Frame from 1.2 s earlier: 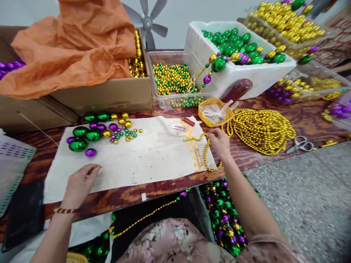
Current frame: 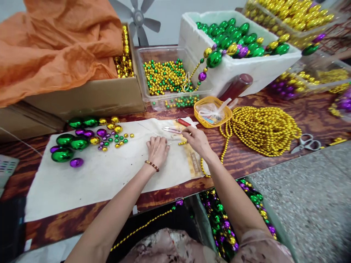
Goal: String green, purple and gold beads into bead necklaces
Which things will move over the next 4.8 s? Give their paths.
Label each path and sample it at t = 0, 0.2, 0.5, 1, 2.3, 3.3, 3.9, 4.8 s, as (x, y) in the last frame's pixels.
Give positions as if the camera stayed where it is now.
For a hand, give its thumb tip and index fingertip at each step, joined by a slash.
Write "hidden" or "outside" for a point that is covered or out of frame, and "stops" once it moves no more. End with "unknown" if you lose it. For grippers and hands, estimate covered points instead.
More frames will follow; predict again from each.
long gold bead strand: (202, 162) (206, 143) (206, 144) (206, 143) (203, 149) (198, 147) (194, 147) (193, 152)
left hand: (167, 147)/(167, 145) (167, 147)/(165, 147) (160, 144)/(160, 145) (165, 147)/(164, 149) (168, 150)/(166, 151) (173, 157)/(168, 155) (175, 158)/(176, 158) (175, 153)/(175, 152)
right hand: (183, 133)/(181, 136) (182, 143)/(180, 145) (176, 143)/(173, 143) (176, 142)/(174, 144) (164, 159)/(165, 163) (171, 159)/(167, 159) (181, 155)/(183, 159) (175, 156)/(168, 148)

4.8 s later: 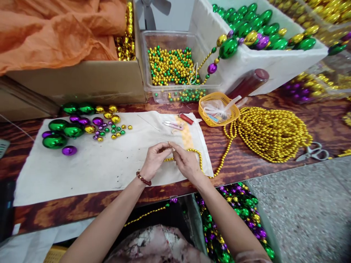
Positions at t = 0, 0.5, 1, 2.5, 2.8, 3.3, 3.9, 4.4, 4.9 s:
long gold bead strand: (193, 151) (169, 158) (173, 157) (171, 160) (190, 154) (188, 160) (138, 177) (77, 212) (84, 215)
left hand: (173, 150)/(174, 149) (166, 148)/(168, 153) (169, 148)/(171, 151) (164, 144)/(162, 147) (156, 141)/(156, 143) (150, 150)/(151, 156) (86, 175)/(70, 187) outside (9, 233)/(13, 239)
right hand: (174, 153)/(167, 144) (173, 147)/(170, 149) (171, 145)/(168, 147) (173, 135)/(172, 136) (155, 151)/(155, 149) (151, 152)/(149, 153) (161, 178)/(164, 175) (120, 211)/(118, 201) (118, 204)/(119, 202)

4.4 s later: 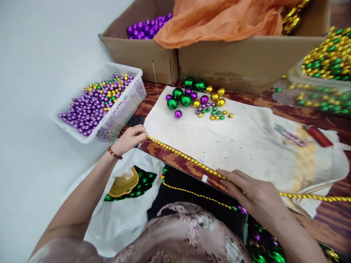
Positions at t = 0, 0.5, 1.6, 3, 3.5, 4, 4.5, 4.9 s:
long gold bead strand: (189, 159) (175, 163) (164, 159) (166, 158) (169, 158) (172, 157) (174, 158) (171, 158)
black smartphone: (133, 124) (133, 124) (133, 124) (136, 132) (139, 128) (141, 123) (140, 120) (140, 120)
left hand: (149, 137)/(144, 142) (139, 145)/(138, 149) (137, 149)/(139, 152) (136, 149)/(139, 153) (136, 148)/(138, 151) (138, 143)/(139, 146) stops
right hand: (227, 182)/(216, 172) (203, 172)/(198, 171) (176, 154)/(176, 154) (142, 116)/(143, 118) (147, 113)/(146, 115) (147, 108)/(146, 112) (160, 120)/(158, 121) (196, 163)/(196, 162)

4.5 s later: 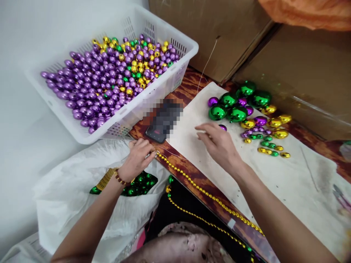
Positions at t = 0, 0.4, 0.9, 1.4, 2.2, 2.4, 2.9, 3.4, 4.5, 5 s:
long gold bead strand: (206, 192) (202, 189) (204, 195) (200, 193) (205, 196) (205, 197) (282, 202) outside outside outside
short gold bead strand: hidden hidden hidden hidden hidden hidden hidden (294, 188) (300, 202) (281, 183)
left hand: (156, 151)/(154, 156) (158, 151)/(153, 155) (157, 154)/(153, 157) (157, 155)/(154, 157) (160, 155)/(154, 155) (161, 155)/(154, 156) (214, 152)/(205, 152) outside outside/(305, 211) (335, 221)/(292, 206)
right hand: (201, 133)/(194, 131) (233, 207)/(230, 203) (239, 224)/(235, 220) (242, 229)/(233, 223) (234, 225)/(230, 220) (234, 225)/(230, 223) (312, 231)/(300, 220) outside unknown

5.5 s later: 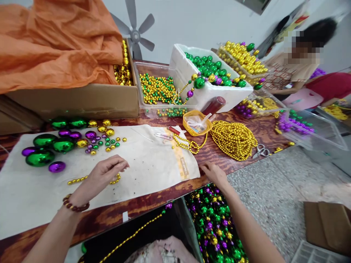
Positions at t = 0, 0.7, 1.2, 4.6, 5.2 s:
long gold bead strand: (192, 146) (192, 146) (193, 150) (200, 145) (200, 145)
short gold bead strand: (83, 179) (84, 178) (88, 178) (21, 166) (30, 153)
large green oval bead: hidden hidden hidden outside (1, 159)
left hand: (128, 164)/(126, 171) (130, 167)/(130, 178) (137, 164)/(136, 171) outside (64, 184)/(58, 186)

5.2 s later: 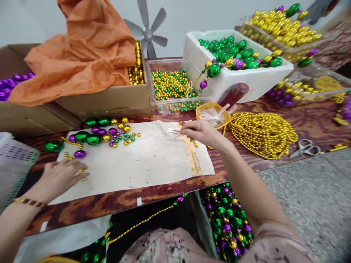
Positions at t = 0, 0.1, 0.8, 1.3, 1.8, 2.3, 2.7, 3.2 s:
small thread snips: (173, 131) (173, 131) (172, 130) (178, 120) (195, 146) (187, 153) (186, 153) (149, 155)
left hand: (94, 168)/(90, 170) (116, 159)/(118, 156) (155, 145)/(154, 147) (140, 147)/(140, 147) (142, 146)/(141, 147) (142, 147)/(141, 148) (138, 149)/(139, 149) (142, 151)/(142, 152)
right hand: (180, 131)/(182, 137) (175, 134)/(177, 140) (175, 130)/(175, 130) (182, 121)/(180, 121) (198, 149)/(194, 147) (188, 155)/(188, 155) (185, 155)/(183, 153) (153, 158)/(154, 156)

